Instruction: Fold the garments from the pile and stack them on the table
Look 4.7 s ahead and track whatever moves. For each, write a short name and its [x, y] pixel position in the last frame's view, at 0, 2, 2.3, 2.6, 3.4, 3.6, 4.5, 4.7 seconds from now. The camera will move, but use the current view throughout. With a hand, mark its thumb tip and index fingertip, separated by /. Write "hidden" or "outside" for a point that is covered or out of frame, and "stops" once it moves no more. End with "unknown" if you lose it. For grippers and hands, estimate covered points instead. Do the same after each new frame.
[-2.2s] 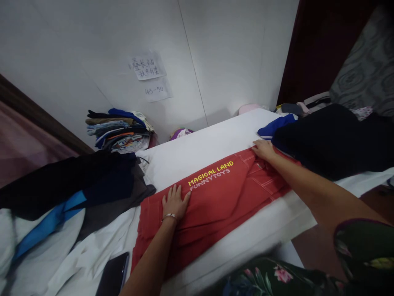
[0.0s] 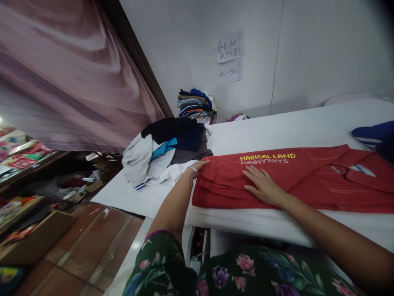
red printed shirt: [289, 179] [318, 177] [313, 178] [311, 179] [310, 181] [310, 180] [302, 178] [298, 178]

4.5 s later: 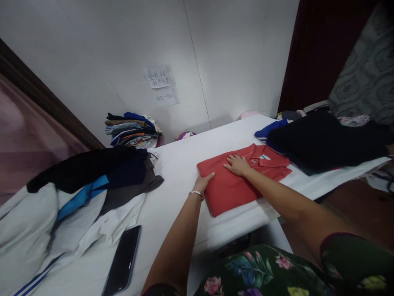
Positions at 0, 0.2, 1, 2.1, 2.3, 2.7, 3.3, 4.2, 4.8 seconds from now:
red printed shirt: [240, 177] [238, 178] [212, 190] stops
left hand: [216, 171]/[213, 172] [212, 172]/[206, 169] [198, 186]/[190, 177] [207, 190]/[199, 180] unknown
right hand: [224, 164]/[226, 159] [221, 164]/[222, 159] [203, 185]/[203, 174] [225, 166]/[224, 159] [226, 164]/[225, 158] [227, 177]/[226, 168] [217, 193]/[209, 180] [207, 201]/[204, 187] [215, 178]/[215, 168]

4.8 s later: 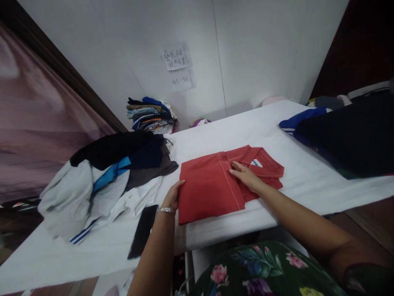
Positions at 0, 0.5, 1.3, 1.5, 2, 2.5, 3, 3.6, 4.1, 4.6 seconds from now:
red printed shirt: [226, 182] [226, 183] [228, 175] [240, 173] [245, 174] [239, 176] stops
left hand: [186, 182]/[190, 182] [188, 181]/[189, 181] [182, 179]/[188, 180] [188, 177]/[188, 178] [229, 181]/[220, 168] [226, 160]/[217, 152] [225, 160]/[216, 156] [236, 194]/[229, 177] [233, 194]/[228, 178] [220, 162]/[213, 157]
right hand: [229, 170]/[230, 159] [226, 168]/[224, 166] [240, 159]/[235, 153] [260, 158]/[256, 153] [264, 161]/[260, 156] [237, 158]/[235, 145] unknown

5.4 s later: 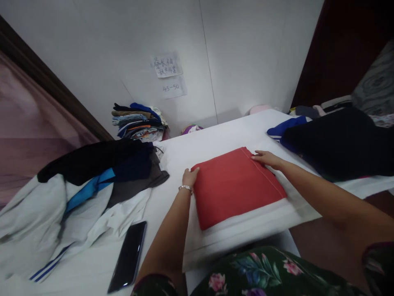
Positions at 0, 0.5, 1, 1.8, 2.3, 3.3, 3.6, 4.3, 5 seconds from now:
red printed shirt: [235, 185] [234, 181] [230, 151] [235, 176] [234, 177] [233, 178] [233, 177] [234, 178] [225, 171]
left hand: [200, 167]/[194, 168] [198, 160]/[198, 160] [195, 173]/[198, 170] [220, 186]/[215, 174] [214, 170]/[206, 164] [205, 164]/[199, 161] [205, 168]/[199, 165] [204, 170]/[204, 173] [205, 169]/[205, 169]
right hand: [250, 157]/[254, 151] [249, 152]/[246, 152] [261, 147]/[258, 147] [240, 187]/[236, 172] [241, 190]/[236, 176] [236, 162]/[237, 155] [238, 160]/[236, 158] [261, 162]/[263, 158] [254, 155]/[254, 146]

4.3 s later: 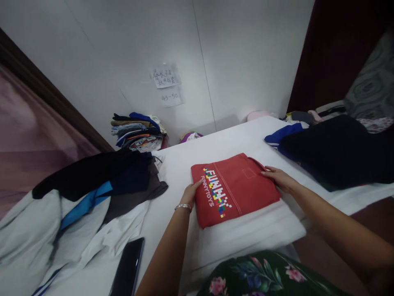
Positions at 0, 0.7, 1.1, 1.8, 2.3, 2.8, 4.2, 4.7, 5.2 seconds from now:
red printed shirt: [234, 187] [225, 181] [228, 183] [228, 183] [232, 180] [231, 181] [239, 145] [287, 104] [278, 130]
left hand: [203, 181]/[204, 183] [204, 180]/[205, 179] [206, 181]/[207, 182] [206, 185]/[198, 181] [204, 184]/[206, 185] [207, 189]/[208, 187] [216, 196]/[213, 194] [218, 196]/[216, 198] [219, 196]/[218, 198]
right hand: [260, 171]/[262, 167] [253, 164]/[253, 154] [273, 172]/[275, 164] [271, 183]/[267, 180] [268, 196]/[264, 194] [245, 182]/[238, 179] [255, 145]/[261, 147] [291, 105]/[287, 108] [287, 121]/[296, 116]

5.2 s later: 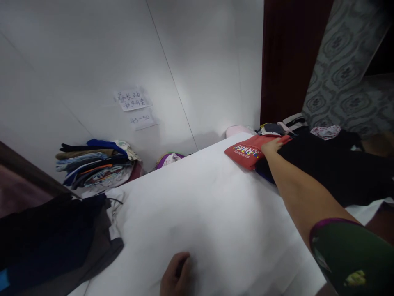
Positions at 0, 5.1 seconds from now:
red printed shirt: [254, 150] [218, 169]
right hand: [260, 141]/[267, 135] [225, 271]/[218, 267]

